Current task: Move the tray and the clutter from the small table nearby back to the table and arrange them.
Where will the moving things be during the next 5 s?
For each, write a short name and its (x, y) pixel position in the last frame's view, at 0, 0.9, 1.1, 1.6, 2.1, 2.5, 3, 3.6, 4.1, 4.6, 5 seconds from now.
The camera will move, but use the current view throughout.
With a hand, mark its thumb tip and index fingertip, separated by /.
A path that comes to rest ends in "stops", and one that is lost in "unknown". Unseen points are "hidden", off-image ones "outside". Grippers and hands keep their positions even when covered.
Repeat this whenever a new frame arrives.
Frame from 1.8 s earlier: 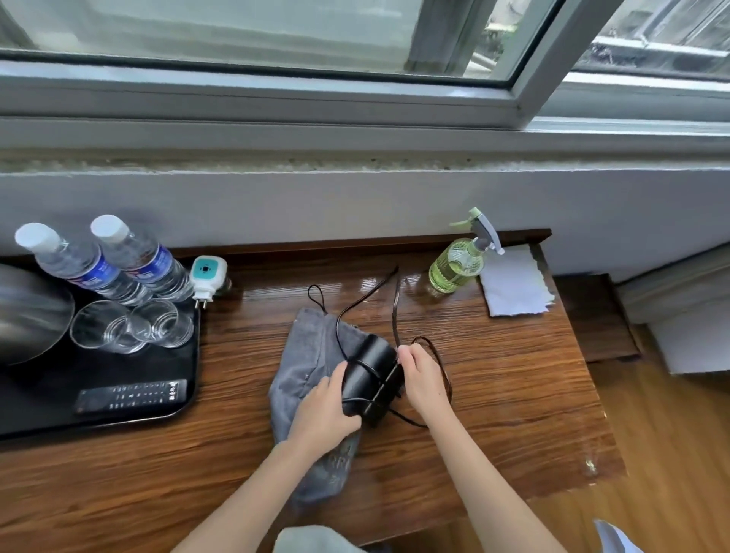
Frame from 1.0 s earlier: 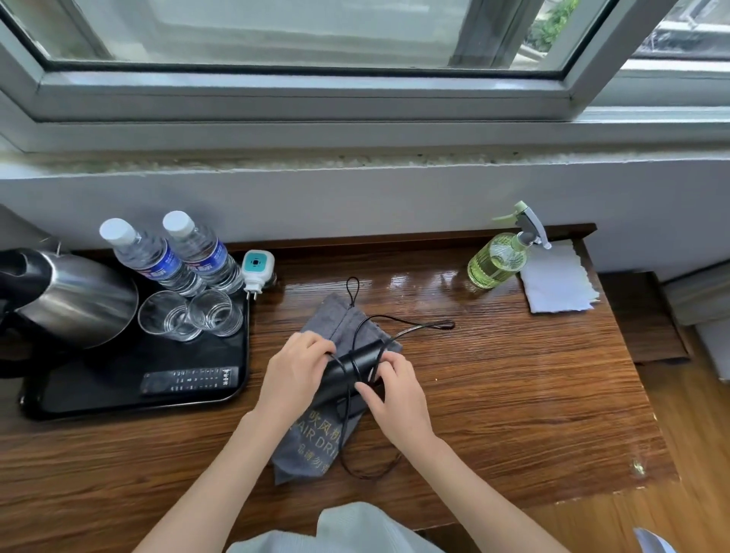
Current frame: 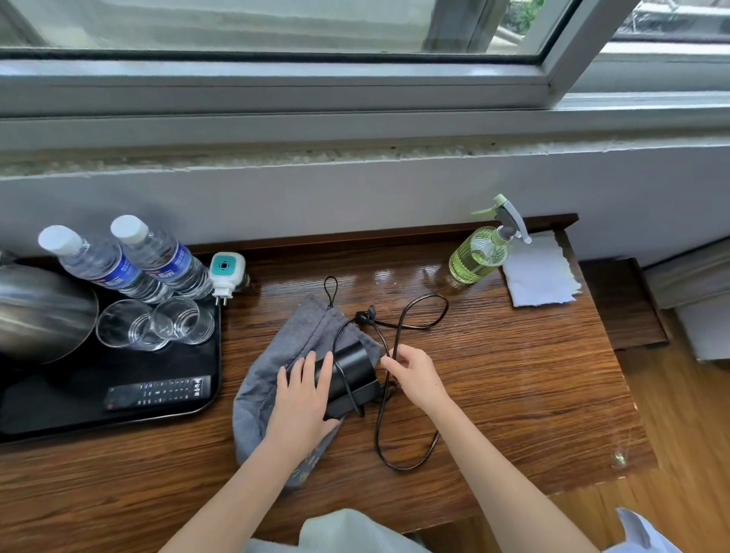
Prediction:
black hair dryer with cord: (340, 382) (341, 355) (313, 362) (2, 353) hidden hidden hidden hidden hidden hidden hidden
left hand: (338, 443)/(323, 361) (331, 393)/(328, 322) (305, 407)/(299, 321) outside unknown
right hand: (383, 358)/(386, 369) (391, 372)/(402, 353) (391, 384)/(400, 353) (134, 479)/(177, 373) outside outside/(111, 405) unknown

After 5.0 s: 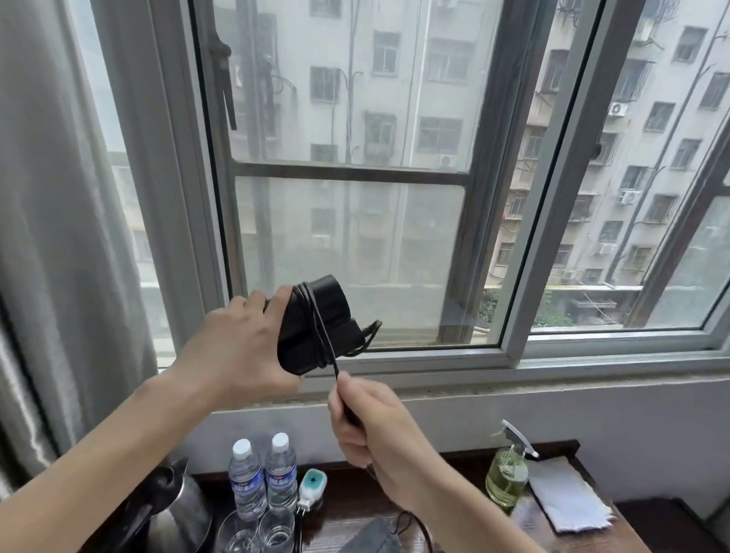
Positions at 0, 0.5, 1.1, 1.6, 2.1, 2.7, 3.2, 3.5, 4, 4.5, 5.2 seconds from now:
black hair dryer with cord: (315, 327) (335, 383) (333, 412) (349, 344) (321, 319) (325, 453) (303, 358) (290, 323) (290, 357) (292, 385) (322, 365)
left hand: (304, 376)/(292, 290) (301, 461)/(355, 322) (281, 473)/(303, 364) (333, 396)/(326, 307) (298, 392)/(312, 264) (268, 507)/(299, 391) (280, 414)/(274, 329) (281, 383)/(259, 294) (263, 429)/(284, 296) (279, 479)/(308, 352) (342, 404)/(331, 345)
right hand: (332, 376)/(343, 423) (349, 415)/(356, 439) (305, 338)/(346, 336) (328, 351)/(373, 288) (361, 404)/(364, 474) (334, 342)/(359, 353) (347, 363)/(331, 375) (333, 406)/(337, 450) (345, 411)/(371, 421) (357, 406)/(366, 404) (390, 403)/(362, 410)

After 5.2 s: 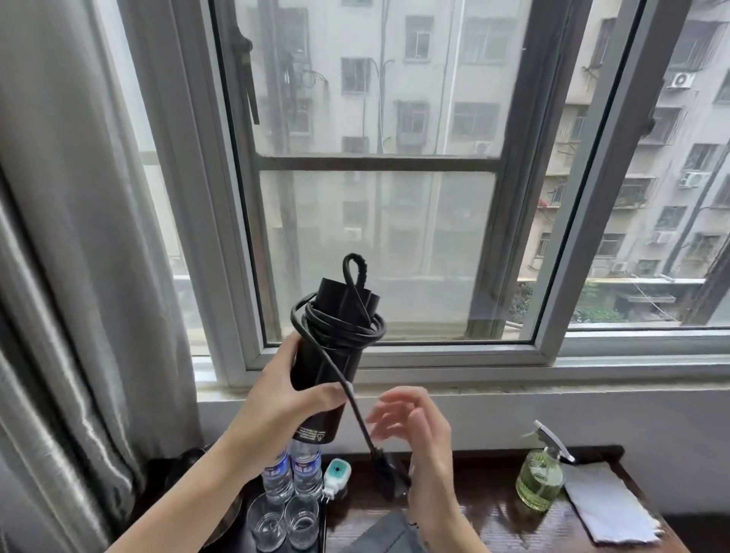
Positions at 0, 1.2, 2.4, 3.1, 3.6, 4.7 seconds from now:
black hair dryer with cord: (331, 359) (385, 368) (386, 427) (435, 512) outside outside
gray drawstring hair dryer bag: (386, 536) (386, 536) (386, 536) (386, 536) (386, 536) (458, 507)
left hand: (349, 399)/(343, 339) (380, 383)/(364, 347) (395, 434)/(374, 382) (440, 520)/(421, 464) (375, 546)/(372, 527) (425, 500)/(413, 497)
right hand: (400, 401)/(374, 406) (405, 378)/(374, 364) (387, 460)/(401, 389) (431, 551)/(437, 473) outside/(443, 538) outside

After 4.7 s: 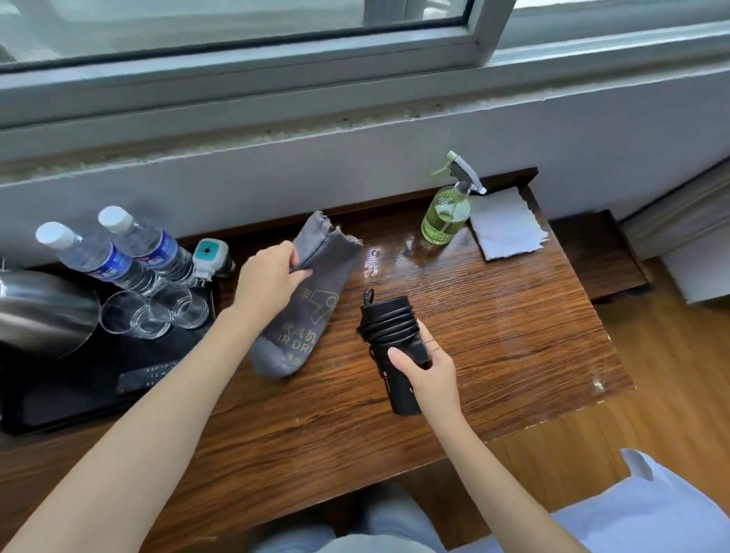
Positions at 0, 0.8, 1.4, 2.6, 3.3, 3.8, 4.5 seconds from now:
black hair dryer with cord: (396, 351) (441, 398) (424, 422) (382, 412) (405, 406) (389, 393) (375, 405)
gray drawstring hair dryer bag: (306, 296) (320, 373) (348, 376) (542, 517) (501, 396) (538, 413) (465, 369)
left hand: (308, 268)/(292, 268) (288, 440)/(305, 423) (341, 411)/(344, 403) (364, 363)/(369, 361) (355, 400)/(363, 394) (382, 364)/(383, 374) (341, 400)/(351, 397)
right hand: (387, 351)/(404, 319) (433, 391)/(451, 370) (418, 418)/(422, 401) (374, 427)/(378, 376) (395, 383)/(402, 370) (366, 392)/(380, 383) (384, 381)/(383, 367)

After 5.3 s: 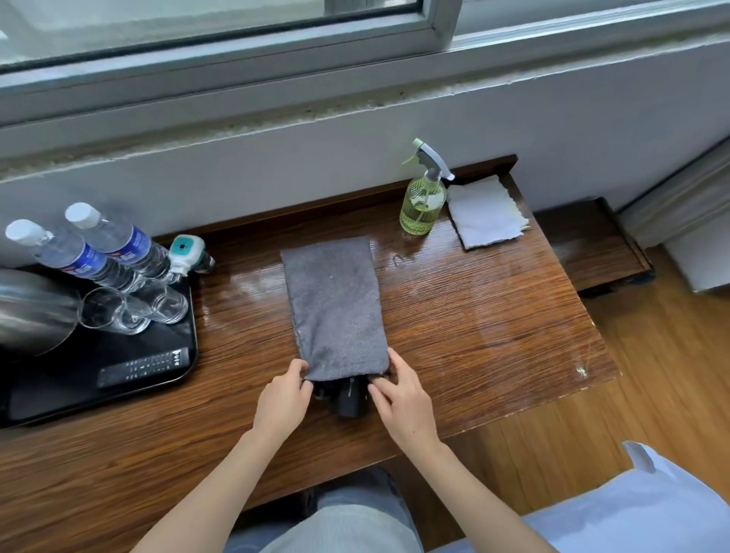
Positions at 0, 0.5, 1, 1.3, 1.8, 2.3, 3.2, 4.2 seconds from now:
black hair dryer with cord: (348, 393) (349, 396) (340, 368) (313, 320) (253, 280) hidden hidden hidden
gray drawstring hair dryer bag: (335, 310) (336, 313) (324, 305) (303, 297) (255, 284) (257, 376) (263, 334) (257, 281)
left hand: (306, 376)/(306, 362) (302, 387)/(308, 372) (287, 374)/(296, 368) (247, 316)/(256, 315) (152, 267)/(174, 272) (173, 313)/(175, 323) (286, 411)/(269, 368) (274, 341)/(257, 293)
right hand: (372, 388)/(371, 381) (350, 422)/(386, 364) (369, 364)/(378, 363) (349, 301)/(353, 307) (309, 240)/(308, 250) (297, 290)/(299, 303) (271, 389)/(293, 343) (257, 322)/(280, 283)

